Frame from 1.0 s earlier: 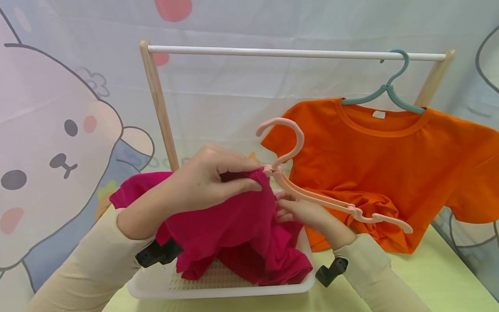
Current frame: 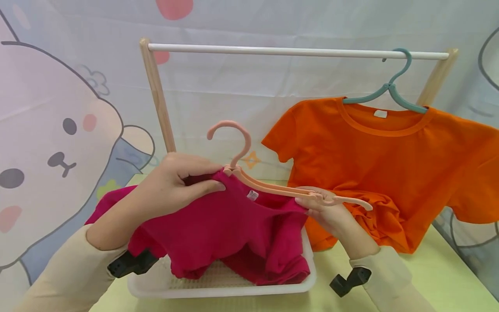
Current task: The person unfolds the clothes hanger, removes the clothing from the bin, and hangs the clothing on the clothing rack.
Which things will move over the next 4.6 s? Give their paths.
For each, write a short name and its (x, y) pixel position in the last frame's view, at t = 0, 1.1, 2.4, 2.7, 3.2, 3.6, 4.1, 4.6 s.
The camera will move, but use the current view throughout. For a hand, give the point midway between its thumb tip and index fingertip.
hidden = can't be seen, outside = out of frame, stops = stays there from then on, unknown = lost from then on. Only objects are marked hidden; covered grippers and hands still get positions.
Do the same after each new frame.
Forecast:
magenta T-shirt: (222, 227) (222, 227) (228, 227) (232, 220) (236, 220) (239, 223) (237, 226) (236, 231)
pink folding hanger: (233, 170) (194, 176) (222, 166) (228, 153) (242, 155) (248, 157) (241, 161) (239, 166)
left hand: (226, 180) (193, 184) (215, 177) (221, 165) (235, 164) (241, 168) (235, 170) (233, 176)
right hand: (290, 191) (315, 182) (299, 162) (295, 151) (284, 155) (282, 162) (279, 173) (279, 183)

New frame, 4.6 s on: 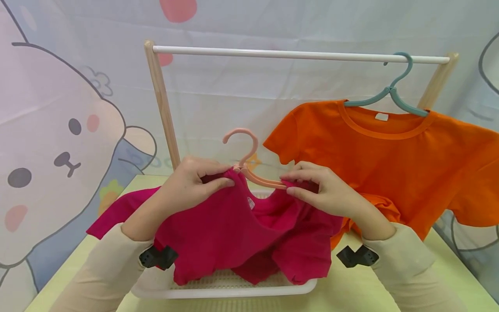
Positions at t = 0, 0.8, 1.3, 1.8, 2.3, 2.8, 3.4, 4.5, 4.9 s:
magenta T-shirt: (238, 232) (239, 233) (243, 226) (251, 222) (254, 220) (253, 226) (254, 226) (257, 222) (258, 207)
pink folding hanger: (241, 167) (243, 163) (255, 152) (275, 144) (288, 146) (276, 153) (271, 151) (277, 146) (286, 127)
left hand: (235, 177) (231, 177) (208, 175) (183, 175) (166, 176) (187, 177) (219, 181) (201, 181) (176, 191)
right hand: (281, 185) (285, 184) (296, 176) (310, 172) (318, 175) (312, 178) (306, 176) (319, 174) (326, 157)

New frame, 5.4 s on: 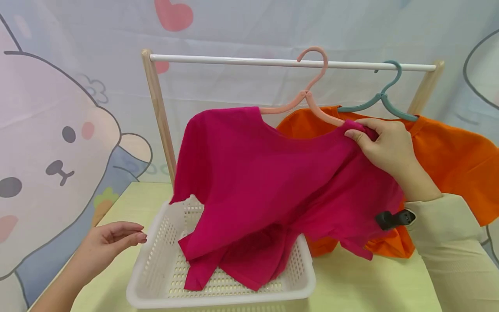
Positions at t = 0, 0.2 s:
magenta T-shirt: (281, 186) (295, 177)
pink folding hanger: (306, 94) (314, 80)
left hand: (149, 229) (144, 240)
right hand: (341, 130) (349, 118)

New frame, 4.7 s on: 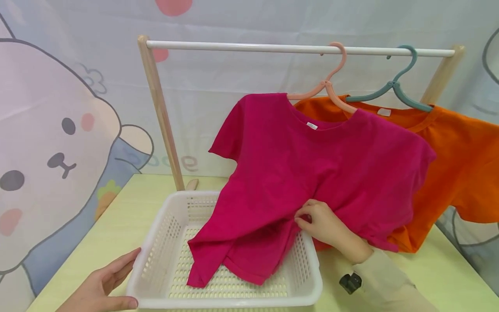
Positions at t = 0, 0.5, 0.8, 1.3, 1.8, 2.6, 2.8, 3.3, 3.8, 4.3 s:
magenta T-shirt: (309, 174) (315, 168) (319, 163) (322, 163) (324, 169) stops
right hand: (292, 216) (299, 188) (304, 168) (313, 166) (316, 186) (288, 183) (277, 194) (275, 207) (278, 204) (286, 189)

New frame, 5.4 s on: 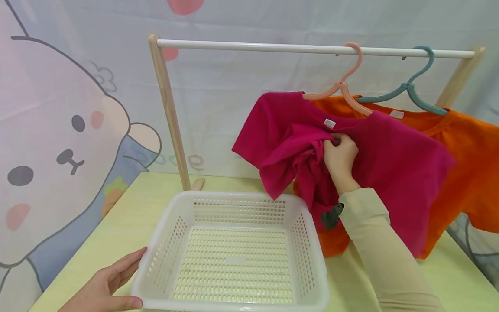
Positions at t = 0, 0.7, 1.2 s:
right hand: (322, 140) (310, 163) (301, 181)

